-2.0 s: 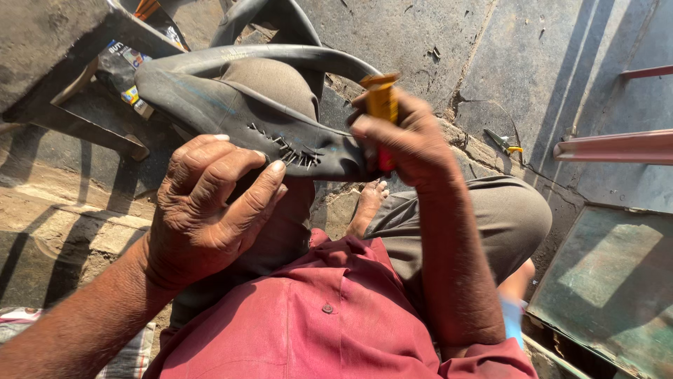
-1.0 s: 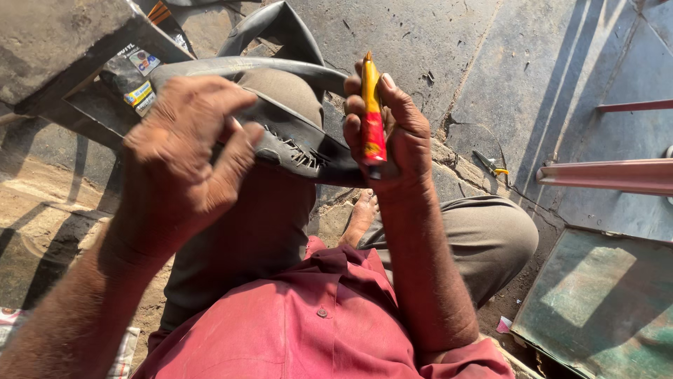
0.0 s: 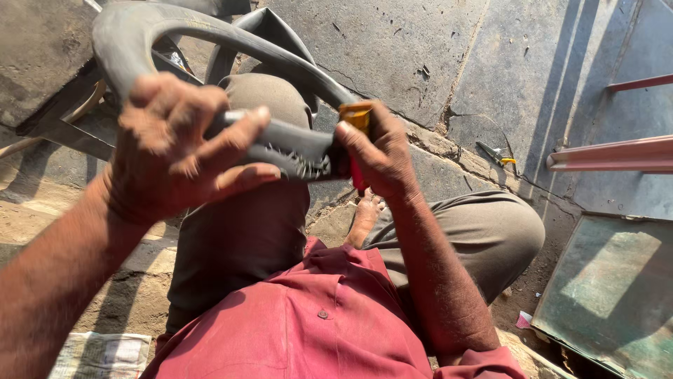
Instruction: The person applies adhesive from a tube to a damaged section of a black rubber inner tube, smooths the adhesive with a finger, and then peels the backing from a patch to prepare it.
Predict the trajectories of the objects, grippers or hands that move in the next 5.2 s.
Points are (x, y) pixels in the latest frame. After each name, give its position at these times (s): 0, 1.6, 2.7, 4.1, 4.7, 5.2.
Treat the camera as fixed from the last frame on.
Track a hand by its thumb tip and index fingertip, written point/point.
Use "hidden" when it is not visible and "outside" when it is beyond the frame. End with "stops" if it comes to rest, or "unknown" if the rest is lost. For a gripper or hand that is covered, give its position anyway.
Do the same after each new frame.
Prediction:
black rubber inner tube: (258, 135) (245, 131) (229, 102) (200, 112) (165, 95) (171, 93)
red and yellow adhesive tube: (357, 142) (324, 152) (356, 131) (298, 59) (288, 79) (290, 83)
small black tube cap: (361, 192) hidden (348, 187) (248, 95) (230, 115) (221, 118)
left hand: (273, 175)/(265, 107) (245, 165)/(237, 145) (235, 167)/(256, 139) (221, 136)/(188, 99) (227, 130)/(201, 112) (230, 127)/(208, 116)
right hand: (341, 127)/(343, 115) (307, 142)/(306, 134) (340, 116)/(345, 109) (351, 27)/(325, 24) (338, 50)/(311, 43) (337, 63)/(321, 44)

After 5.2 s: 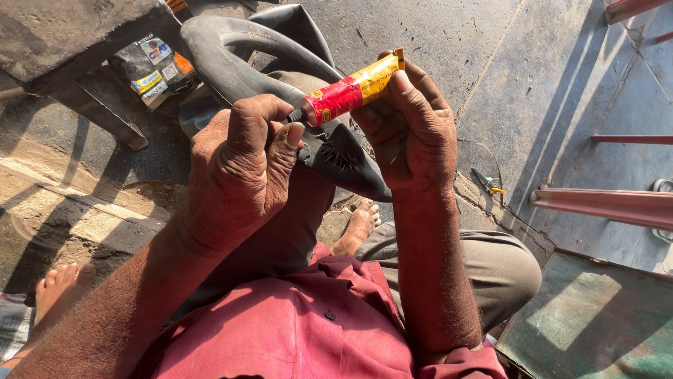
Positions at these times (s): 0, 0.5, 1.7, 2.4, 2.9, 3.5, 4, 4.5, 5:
black rubber inner tube: (268, 86) (276, 83) (276, 83) (276, 83) (276, 83) (276, 83) (276, 83) (276, 83) (279, 119)
small black tube cap: (294, 116) (303, 114) (303, 109) (303, 109) (308, 111) (316, 102) (316, 99) (305, 99) (304, 173)
left hand: (299, 126)/(284, 112) (309, 128)/(293, 112) (302, 114)/(285, 110) (304, 110)/(292, 109) (312, 122)/(300, 105) (320, 114)/(313, 83) (319, 107)/(307, 84) (312, 92)/(289, 100) (307, 168)/(296, 163)

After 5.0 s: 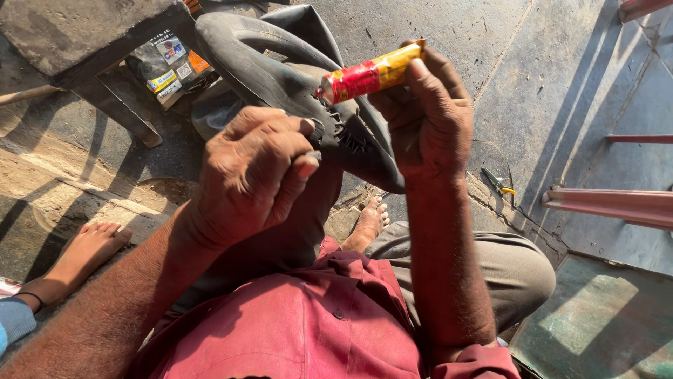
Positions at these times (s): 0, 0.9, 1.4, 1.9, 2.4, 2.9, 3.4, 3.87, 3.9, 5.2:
black rubber inner tube: (292, 97) (275, 91) (278, 92) (286, 93) (290, 91) (298, 91) (302, 89) (301, 90) (302, 90) (282, 90)
red and yellow adhesive tube: (372, 75) (346, 58) (375, 63) (393, 77) (407, 88) (424, 104) (430, 119) (437, 136) (436, 138) (370, 113)
small black tube cap: (314, 156) (309, 173) (306, 175) (306, 171) (306, 169) (306, 167) (305, 165) (303, 165) (303, 165) (298, 165)
left hand: (317, 152)/(307, 146) (312, 175)/(299, 161) (313, 177)/(294, 165) (312, 174)/(297, 163) (310, 169)/(297, 159) (312, 168)/(299, 158) (308, 162)/(295, 156) (308, 164)/(294, 155) (308, 165)/(294, 155) (302, 167)/(289, 158)
right hand: (421, 68)/(412, 45) (372, 54)/(390, 19) (406, 60)/(427, 27) (427, 75)/(450, 43) (441, 86)/(466, 56) (452, 100)/(476, 77) (463, 118)/(484, 98) (470, 134)/(493, 113) (470, 135)/(493, 114) (399, 108)/(420, 73)

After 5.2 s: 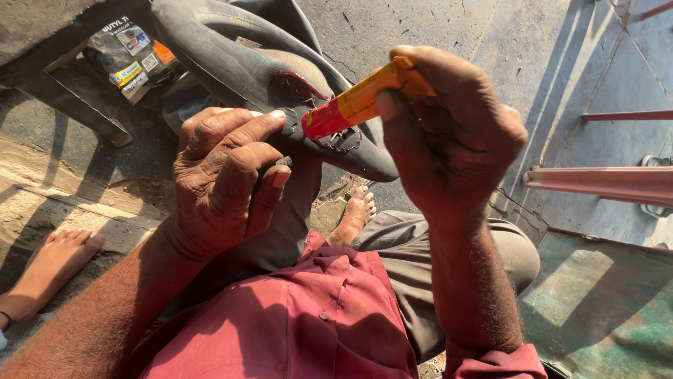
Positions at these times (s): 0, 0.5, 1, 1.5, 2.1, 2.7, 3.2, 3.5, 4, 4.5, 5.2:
red and yellow adhesive tube: (360, 102) (350, 73) (326, 57) (319, 38) (343, 54) (355, 64) (368, 81) (374, 94) (389, 86) (400, 113) (396, 90)
right hand: (390, 97)/(412, 58) (377, 70)/(399, 31) (353, 47)/(371, 15) (347, 23)/outside (368, 42)/(389, 12) (377, 53)/(396, 24) (394, 78)/(413, 42) (397, 83)/(418, 43) (412, 80)/(436, 48) (421, 106)/(442, 76) (428, 80)/(450, 48)

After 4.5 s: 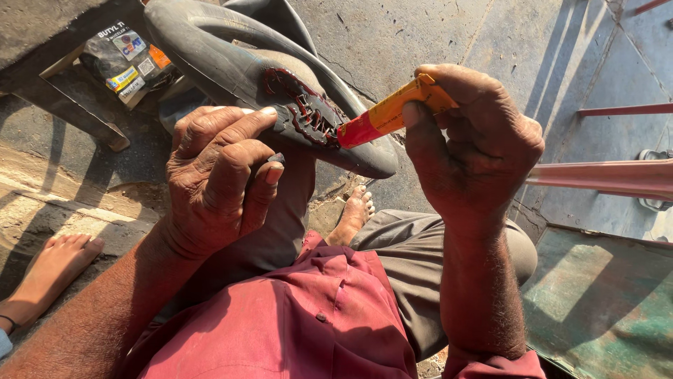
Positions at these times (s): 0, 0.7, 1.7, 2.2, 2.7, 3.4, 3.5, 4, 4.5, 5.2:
black rubber inner tube: (252, 76) (253, 78) (248, 75) (246, 71) (244, 72) (250, 71) (252, 68) (258, 63) (263, 63) (258, 66)
red and yellow adhesive tube: (391, 113) (386, 89) (323, 52) (317, 60) (296, 33) (374, 108) (380, 122) (351, 118) (346, 122) (339, 145)
small black tube cap: (277, 159) (276, 158) (276, 158) (273, 157) (273, 157) (273, 151) (272, 150) (274, 133) (276, 137) (247, 168)
left hand: (280, 159)/(266, 149) (280, 157)/(264, 150) (279, 157)/(261, 148) (277, 159)/(260, 147) (277, 158)/(263, 148) (277, 151)/(263, 141) (276, 150)/(261, 140) (271, 129)/(266, 126) (284, 140)/(269, 128) (298, 177)/(280, 141)
right hand: (411, 105)/(431, 74) (418, 79)/(438, 47) (345, 37)/(356, 6) (336, 45)/(344, 15) (315, 13)/outside (399, 102)/(419, 74) (406, 116)/(427, 86) (401, 112)/(400, 88) (393, 120)/(390, 96) (386, 143)/(377, 124)

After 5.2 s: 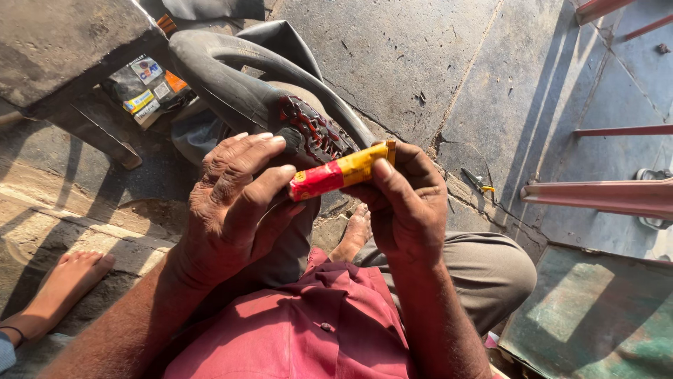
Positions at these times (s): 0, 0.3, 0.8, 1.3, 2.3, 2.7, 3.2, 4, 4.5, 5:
black rubber inner tube: (269, 102) (268, 116) (266, 117) (270, 104) (262, 107) (259, 104) (265, 106) (260, 102) (261, 107) (269, 103)
red and yellow adhesive tube: (343, 172) (289, 217) (177, 206) (180, 158) (194, 157) (200, 158) (207, 162) (203, 152) (195, 147) (203, 141)
small black tube cap: (257, 195) (245, 208) (155, 140) hidden hidden hidden hidden hidden hidden hidden
left hand: (304, 202)/(288, 170) (259, 218)/(257, 192) (135, 133)/(182, 135) (254, 77)/(239, 109) (245, 82)/(243, 113) (240, 75)/(234, 101) (250, 80)/(228, 109) (248, 63)/(261, 80) (249, 63)/(252, 68) (251, 59)/(254, 64)
right hand: (387, 169)/(379, 151) (396, 156)/(378, 135) (370, 159)/(350, 152) (351, 184)/(364, 114) (281, 212)/(279, 133) (277, 227)/(263, 150) (281, 206)/(279, 136) (269, 260)/(254, 187) (300, 235)/(299, 168) (306, 230)/(303, 168)

